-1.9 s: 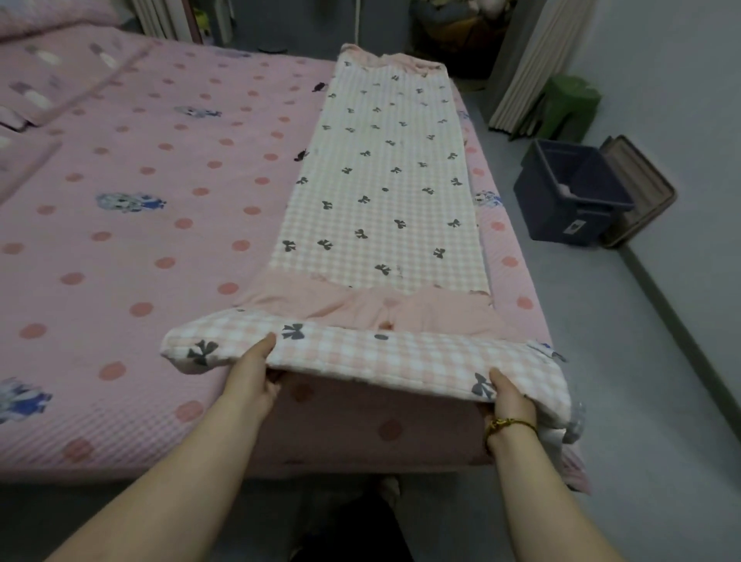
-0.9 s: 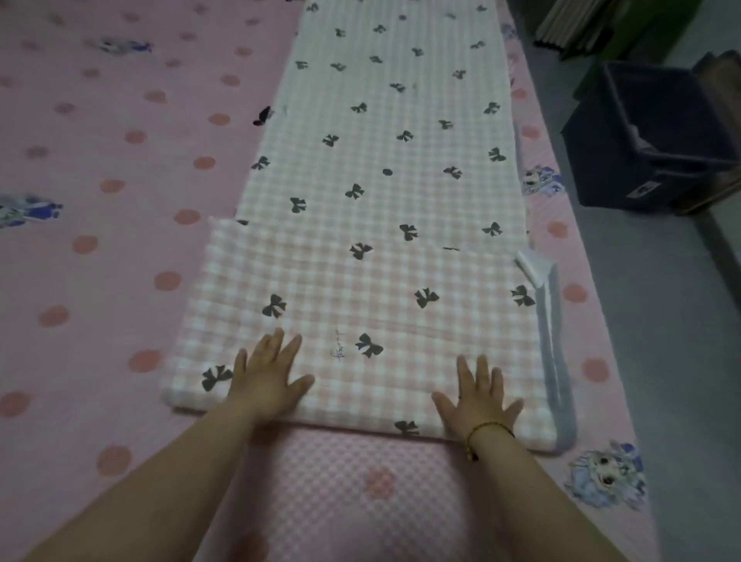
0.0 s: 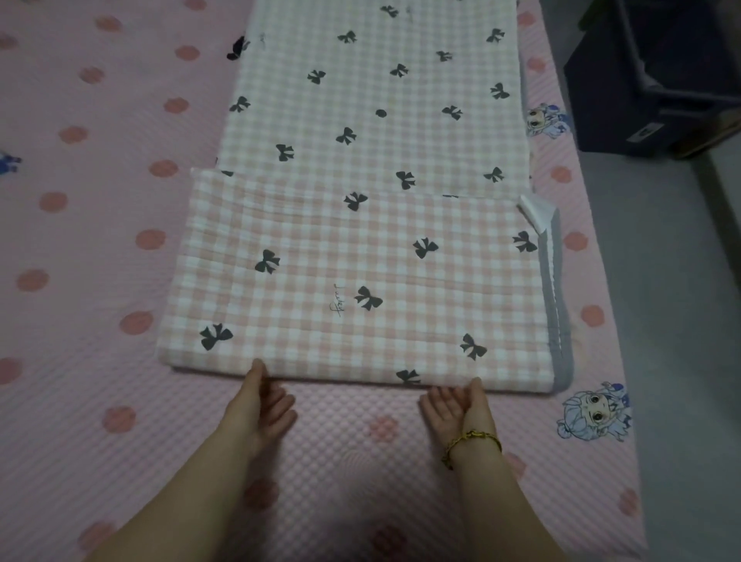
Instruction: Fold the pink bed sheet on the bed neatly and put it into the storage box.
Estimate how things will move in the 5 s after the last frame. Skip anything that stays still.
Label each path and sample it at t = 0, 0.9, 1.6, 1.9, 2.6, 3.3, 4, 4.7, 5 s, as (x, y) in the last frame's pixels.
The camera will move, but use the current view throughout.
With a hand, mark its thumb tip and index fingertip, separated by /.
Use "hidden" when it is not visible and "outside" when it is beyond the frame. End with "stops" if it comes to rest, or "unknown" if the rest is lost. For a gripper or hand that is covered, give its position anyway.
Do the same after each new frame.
pink checked bed sheet with bows: (376, 209) (364, 252) (385, 392) (406, 388) (395, 171) (386, 183) (387, 196) (390, 203) (387, 214)
left hand: (268, 358)/(289, 368) (233, 365)/(251, 368) outside outside/(215, 544) (212, 186)/(222, 190) (336, 266)/(306, 229) (328, 277)/(303, 241) (285, 300)/(288, 305) (275, 331)/(284, 330)
right hand: (467, 370)/(442, 379) (460, 390)/(458, 394) outside/(498, 540) outside/(534, 540) (587, 225)/(572, 244) (395, 256)/(422, 228) (411, 277)/(430, 244) (463, 305)/(455, 311) (471, 334)/(463, 340)

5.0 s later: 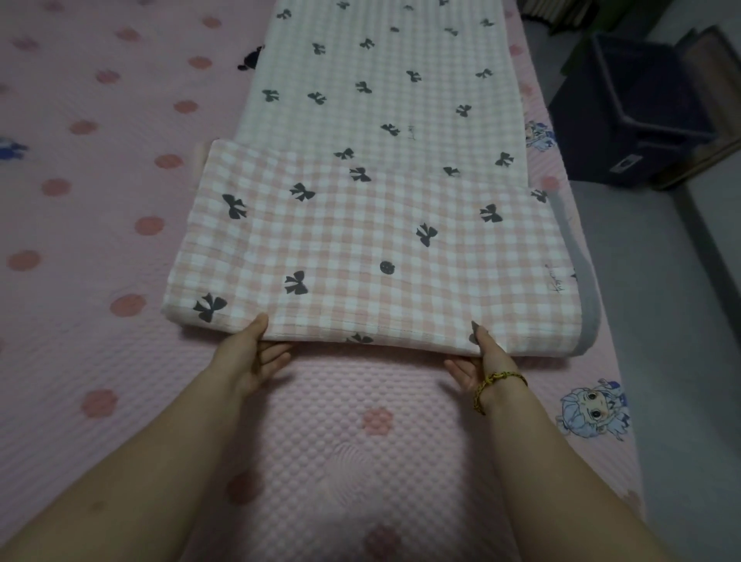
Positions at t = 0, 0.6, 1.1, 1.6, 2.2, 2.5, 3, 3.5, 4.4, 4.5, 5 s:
pink checked bed sheet with bows: (386, 203) (386, 330) (417, 420) (402, 226) (388, 174) (386, 178) (390, 178) (385, 186) (393, 443) (399, 463) (382, 307)
left hand: (270, 315)/(278, 318) (201, 531)/(216, 508) outside (203, 240)/(215, 269) (346, 267)/(315, 234) (344, 268)/(317, 235) (301, 307)/(314, 330) (303, 280)/(303, 287) outside outside (212, 329)/(207, 354)
right hand: (467, 323)/(459, 331) (504, 539)/(484, 545) outside (616, 283)/(589, 303) (423, 293)/(442, 257) (418, 290)/(437, 257) (476, 328)/(466, 338) (453, 302)/(448, 314) outside outside (572, 367)/(566, 394)

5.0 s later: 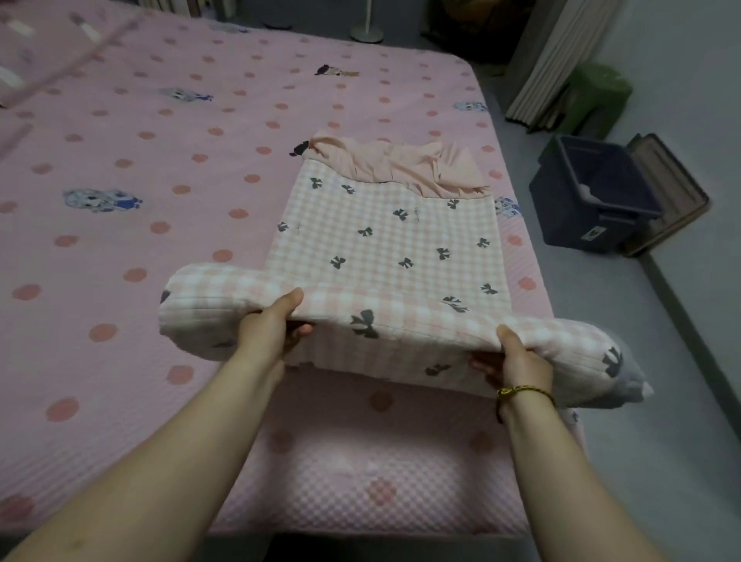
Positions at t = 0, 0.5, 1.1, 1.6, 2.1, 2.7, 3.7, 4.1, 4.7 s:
pink checked bed sheet with bows: (388, 284) (393, 230) (392, 240) (388, 242) (388, 244) (393, 236) (387, 271) (380, 337) (400, 394)
left hand: (298, 291)/(298, 300) (335, 195)/(325, 190) (361, 274)/(338, 253) (357, 232)/(331, 212) (332, 206)/(312, 192) (332, 263)/(326, 262) (311, 315)/(304, 322) (276, 380)/(269, 378) (271, 367)/(279, 405)
right hand: (495, 326)/(490, 339) (424, 249)/(435, 231) (401, 285)/(413, 266) (443, 246)/(461, 227) (447, 227)/(457, 217) (451, 261)/(449, 253) (440, 339)/(440, 353) (446, 425)/(446, 430) (509, 423)/(506, 438)

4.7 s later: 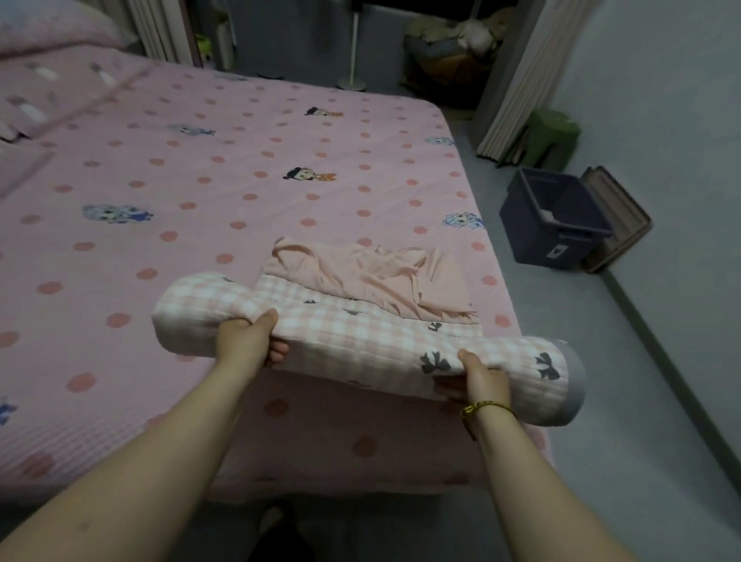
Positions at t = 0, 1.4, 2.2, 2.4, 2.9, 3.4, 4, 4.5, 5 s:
pink checked bed sheet with bows: (370, 330) (365, 270) (368, 262) (371, 267) (372, 276) (342, 303) (336, 304) (344, 303) (372, 289)
left hand: (272, 312)/(279, 335) (351, 259)/(338, 258) (314, 257)/(292, 230) (282, 256)/(248, 256) (276, 295)/(274, 302) (252, 347)/(245, 346) (240, 311)/(245, 314) unknown
right hand: (454, 353)/(452, 364) (369, 260)/(381, 263) (369, 259)/(381, 251) (365, 265)/(379, 252) (369, 281)/(379, 263) (330, 309)/(342, 301) (302, 283)/(321, 274) (366, 281)/(381, 265) (375, 296)/(383, 277)

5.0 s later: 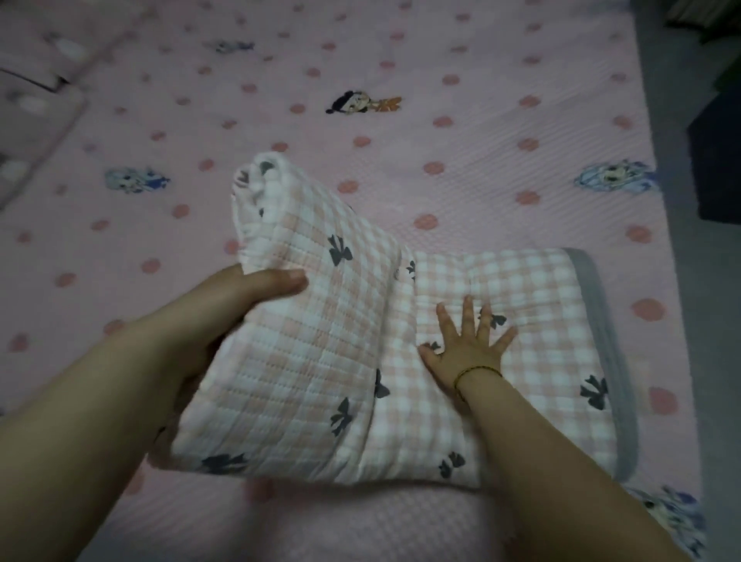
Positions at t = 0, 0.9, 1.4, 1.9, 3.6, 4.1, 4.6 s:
pink checked bed sheet with bows: (399, 353) (522, 365) (519, 359) (500, 354) (596, 365) outside hidden
left hand: (308, 270)/(310, 277) (601, 327)/(595, 324) (616, 380)/(585, 317) (614, 346)/(616, 312) (508, 299)/(501, 312) unknown
right hand: (417, 341)/(439, 302) (590, 359)/(629, 306) (641, 390)/(656, 361) (571, 396)/(632, 411) (674, 444)/(715, 414) unknown

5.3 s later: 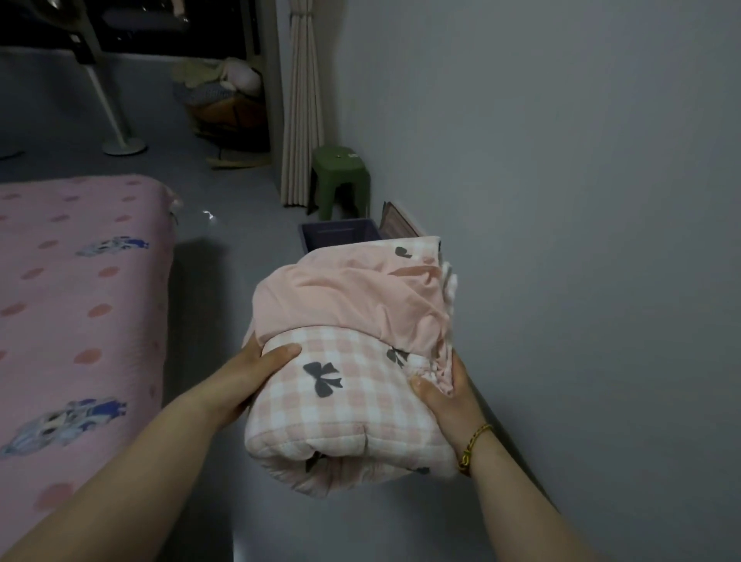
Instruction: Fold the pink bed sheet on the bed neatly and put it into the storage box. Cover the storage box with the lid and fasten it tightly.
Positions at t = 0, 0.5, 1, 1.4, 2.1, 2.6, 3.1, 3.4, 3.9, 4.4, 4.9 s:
pink checked bed sheet with bows: (353, 362) (307, 227) (315, 181) (343, 206) (336, 248) (336, 249) (338, 257) stops
left hand: (299, 360)/(303, 320) (284, 199)/(265, 216) (306, 157)/(299, 172) (335, 183)/(334, 196) (332, 243)/(343, 230) (331, 254)/(346, 242) (345, 260)/(351, 259) (344, 259)/(349, 259) (343, 258)/(353, 257) (344, 259)/(355, 252) (343, 258)/(354, 250)
right hand: (405, 374)/(424, 338) (338, 232)/(348, 217) (334, 195)/(347, 192) (354, 217)/(368, 215) (331, 261)/(344, 265) (346, 240)/(362, 240) (351, 251)/(364, 255) (352, 254)/(366, 256) (399, 245)/(410, 236) (410, 245)/(420, 236) (411, 244)/(418, 236)

